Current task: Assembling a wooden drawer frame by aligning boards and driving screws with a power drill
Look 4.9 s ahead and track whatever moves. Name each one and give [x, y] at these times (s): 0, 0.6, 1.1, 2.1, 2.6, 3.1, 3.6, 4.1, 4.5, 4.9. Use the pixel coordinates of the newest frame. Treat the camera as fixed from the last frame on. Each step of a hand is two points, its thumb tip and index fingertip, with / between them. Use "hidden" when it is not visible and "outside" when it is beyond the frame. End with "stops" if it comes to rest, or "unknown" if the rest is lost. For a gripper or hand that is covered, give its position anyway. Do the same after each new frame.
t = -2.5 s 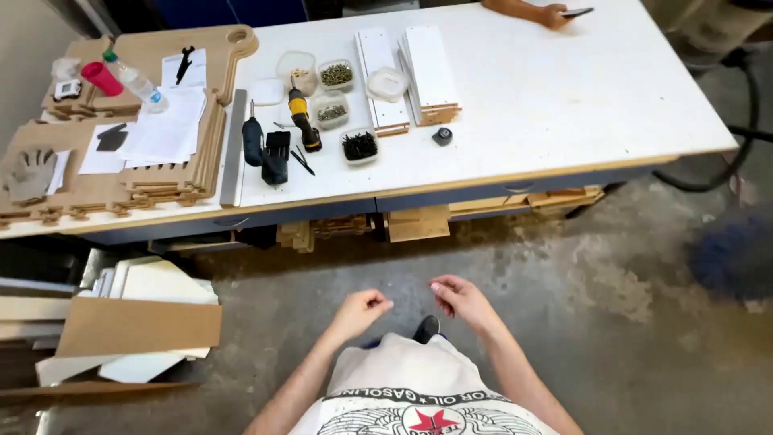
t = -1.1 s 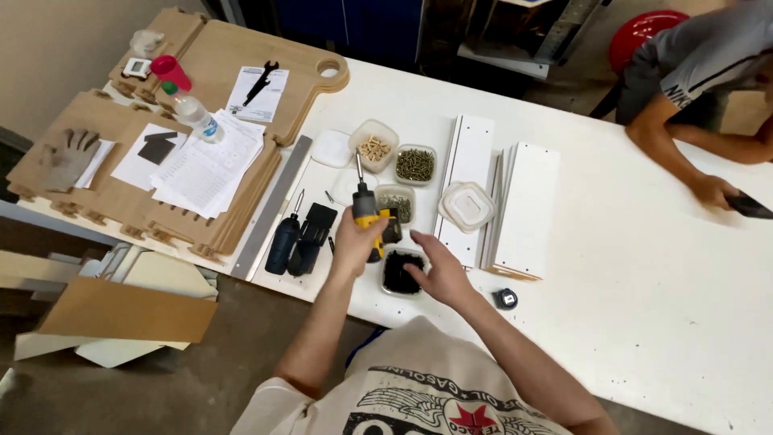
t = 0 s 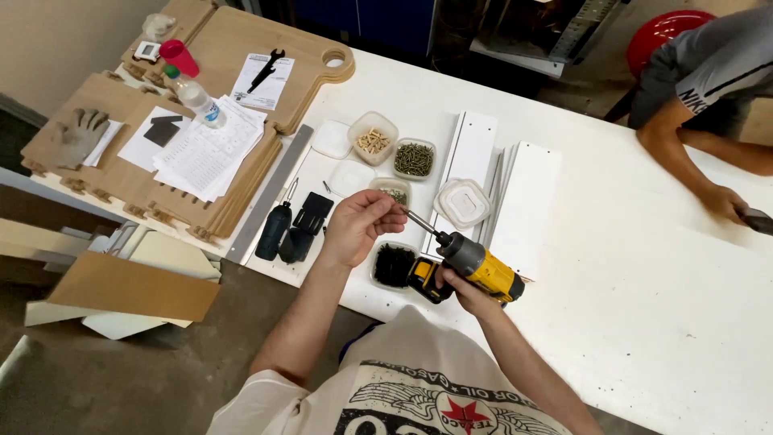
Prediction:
yellow and black power drill: [471, 265] [465, 259] [465, 257] [498, 297] [576, 342] [620, 302] [615, 295] [614, 288] stops
short white board: [529, 208] [529, 208] [529, 208] [529, 208] [529, 208] [528, 209] [516, 200] [523, 212] [602, 310] [694, 354]
left hand: [387, 203]/[391, 201] [381, 212]/[378, 205] [386, 213]/[379, 197] [369, 232]/[354, 246] [460, 257]/[443, 259] [569, 251]/[528, 217] [560, 240]/[516, 203] [512, 240]/[533, 241] [551, 323]/[602, 328] [602, 422]/[643, 355]
right hand: [444, 271]/[437, 281] [438, 269]/[425, 255] [435, 267]/[426, 271] [473, 297]/[476, 302] [549, 329]/[557, 333] [598, 295]/[603, 295] [596, 288]/[597, 286] [606, 352]/[640, 351] [652, 396]/[650, 384] [661, 393]/[679, 390]

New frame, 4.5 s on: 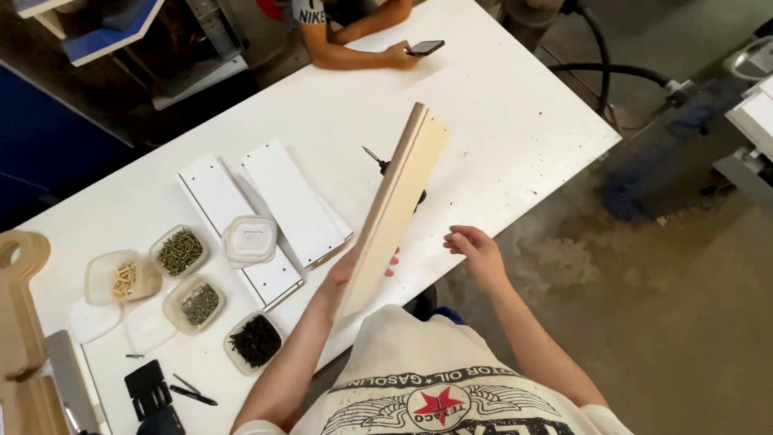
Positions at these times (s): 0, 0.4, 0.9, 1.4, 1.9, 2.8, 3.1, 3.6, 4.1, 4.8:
short white board: [393, 211] [452, 182] [464, 252] [464, 210] [468, 203] [450, 247] [470, 217] [470, 199] [480, 190] [483, 190]
left hand: [346, 276]/[388, 233] [447, 287]/[414, 227] [382, 275]/[375, 255] [425, 254]/[418, 248] [437, 237]/[431, 234] [416, 271]/[408, 264] [438, 239]/[431, 234] [433, 226]/[427, 225] [418, 234]/[419, 235] [239, 254]/[226, 262]
right hand: [455, 236]/[452, 227] [432, 245]/[441, 229] [469, 259]/[465, 246] [477, 208]/[468, 202] [484, 198]/[474, 192] [565, 111]/[586, 120] [544, 148]/[523, 154] [520, 140]/[521, 146] [484, 170]/[488, 197] [362, 265]/[366, 273]

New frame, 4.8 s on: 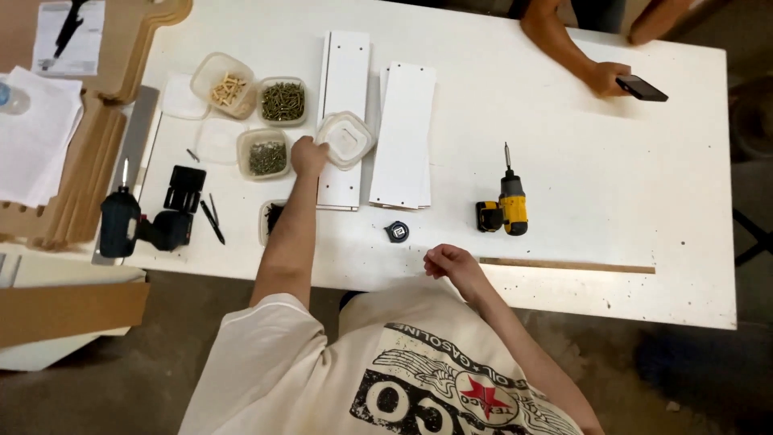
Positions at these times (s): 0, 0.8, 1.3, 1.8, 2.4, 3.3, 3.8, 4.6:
short white board: [568, 266] [568, 266] [568, 266] [568, 266] [568, 266] [552, 267] [553, 281] [553, 271]
long white board: [344, 117] [340, 117] [326, 104] [414, 112] [620, 219] [653, 193] [543, 152] [551, 153]
translucent plastic lids: [344, 139] [393, 145] stops
left hand: [328, 145]/[312, 141] [367, 149]/[323, 126] [346, 139]/[311, 117] [382, 185]/[448, 148] [590, 253]/[582, 238] [515, 290]/[508, 281] [509, 305]/[502, 297] [502, 296]/[495, 286]
right hand: [428, 253]/[426, 261] [423, 239]/[420, 246] [423, 244]/[420, 251] [437, 218]/[435, 210] [608, 298]/[626, 282] [672, 277]/[685, 276] [558, 192]/[567, 187] [559, 196]/[577, 188]

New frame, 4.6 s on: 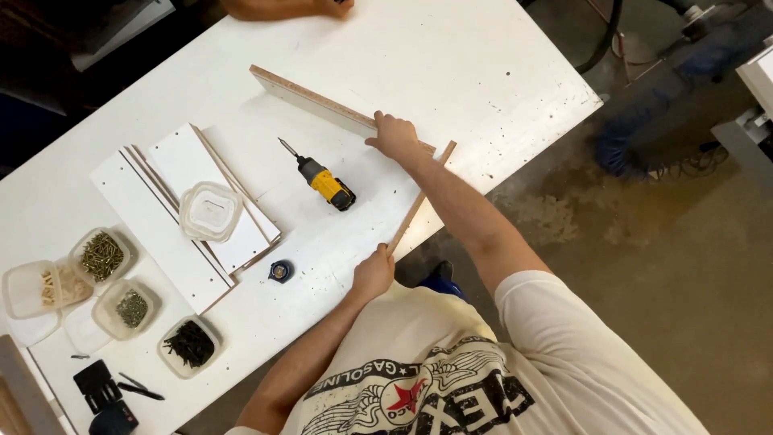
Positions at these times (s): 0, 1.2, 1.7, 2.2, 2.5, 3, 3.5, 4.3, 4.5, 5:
short white board: [419, 201] [404, 216] stops
left hand: [392, 259]/[386, 253] [214, 314]/[211, 313] [202, 339]/[190, 335] [203, 340]/[197, 338] [185, 354]/[184, 347] [214, 319]/[206, 311] [244, 317]/[237, 310] [200, 349]/[197, 348] [190, 351]/[187, 350] [202, 355]/[200, 352]
right hand: [369, 142]/[378, 121] [383, 252]/[383, 259] [286, 305]/[290, 307] [278, 321]/[282, 323] [287, 319]/[289, 321] [234, 319]/[235, 305] [256, 313]/[254, 306] stops

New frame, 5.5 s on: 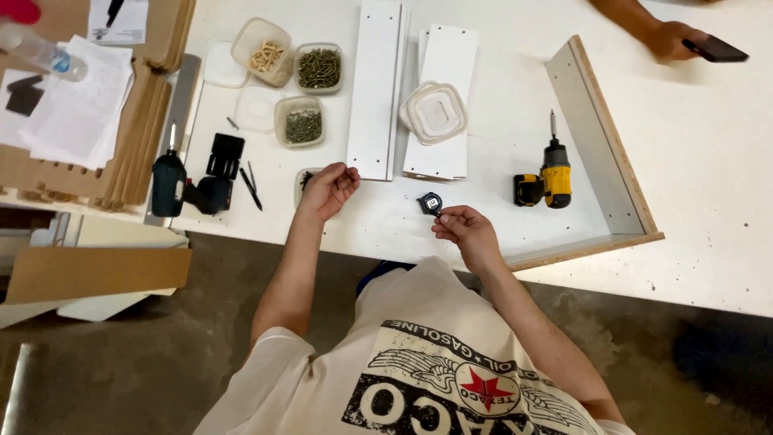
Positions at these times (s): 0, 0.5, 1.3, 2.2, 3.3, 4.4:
short white board: [580, 249] [587, 256] [534, 252] [530, 250] [521, 250] [521, 250]
black screw: hidden hidden [629, 259] [547, 263] [597, 243] [594, 247]
black screw: hidden hidden hidden hidden [514, 248] [549, 275]
left hand: [345, 166]/[343, 169] [521, 298]/[499, 265] [479, 253]/[471, 239] [534, 265]/[529, 252] [515, 258]/[506, 256] [546, 280]/[538, 278]
right hand: [444, 219]/[442, 212] [552, 251]/[550, 239] [639, 267]/[638, 263] [556, 263]/[551, 258] [598, 246]/[598, 247] [552, 283]/[552, 274]

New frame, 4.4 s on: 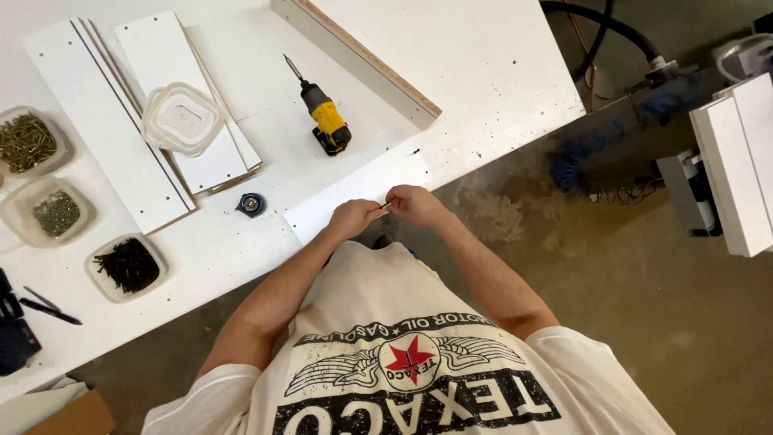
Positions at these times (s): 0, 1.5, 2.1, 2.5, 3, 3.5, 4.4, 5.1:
black screw: [385, 204] hidden [426, 174] stops
black screw: hidden hidden [308, 216] [295, 220] [292, 220] [293, 222] stops
black screw: hidden hidden hidden hidden hidden [283, 241] [303, 244] [305, 244]
left hand: [384, 211]/[381, 212] [353, 193]/[346, 196] [305, 202]/[304, 212] [274, 235]/[272, 229] [275, 240]/[273, 232] [280, 246]/[279, 234] [280, 246]/[275, 231] [304, 256]/[287, 213]
right hand: [391, 210]/[387, 202] [417, 164]/[436, 167] [307, 224]/[302, 218] [297, 221]/[294, 218] [295, 229]/[298, 224] [281, 249]/[278, 238] [307, 250]/[306, 245] [304, 253]/[318, 248]

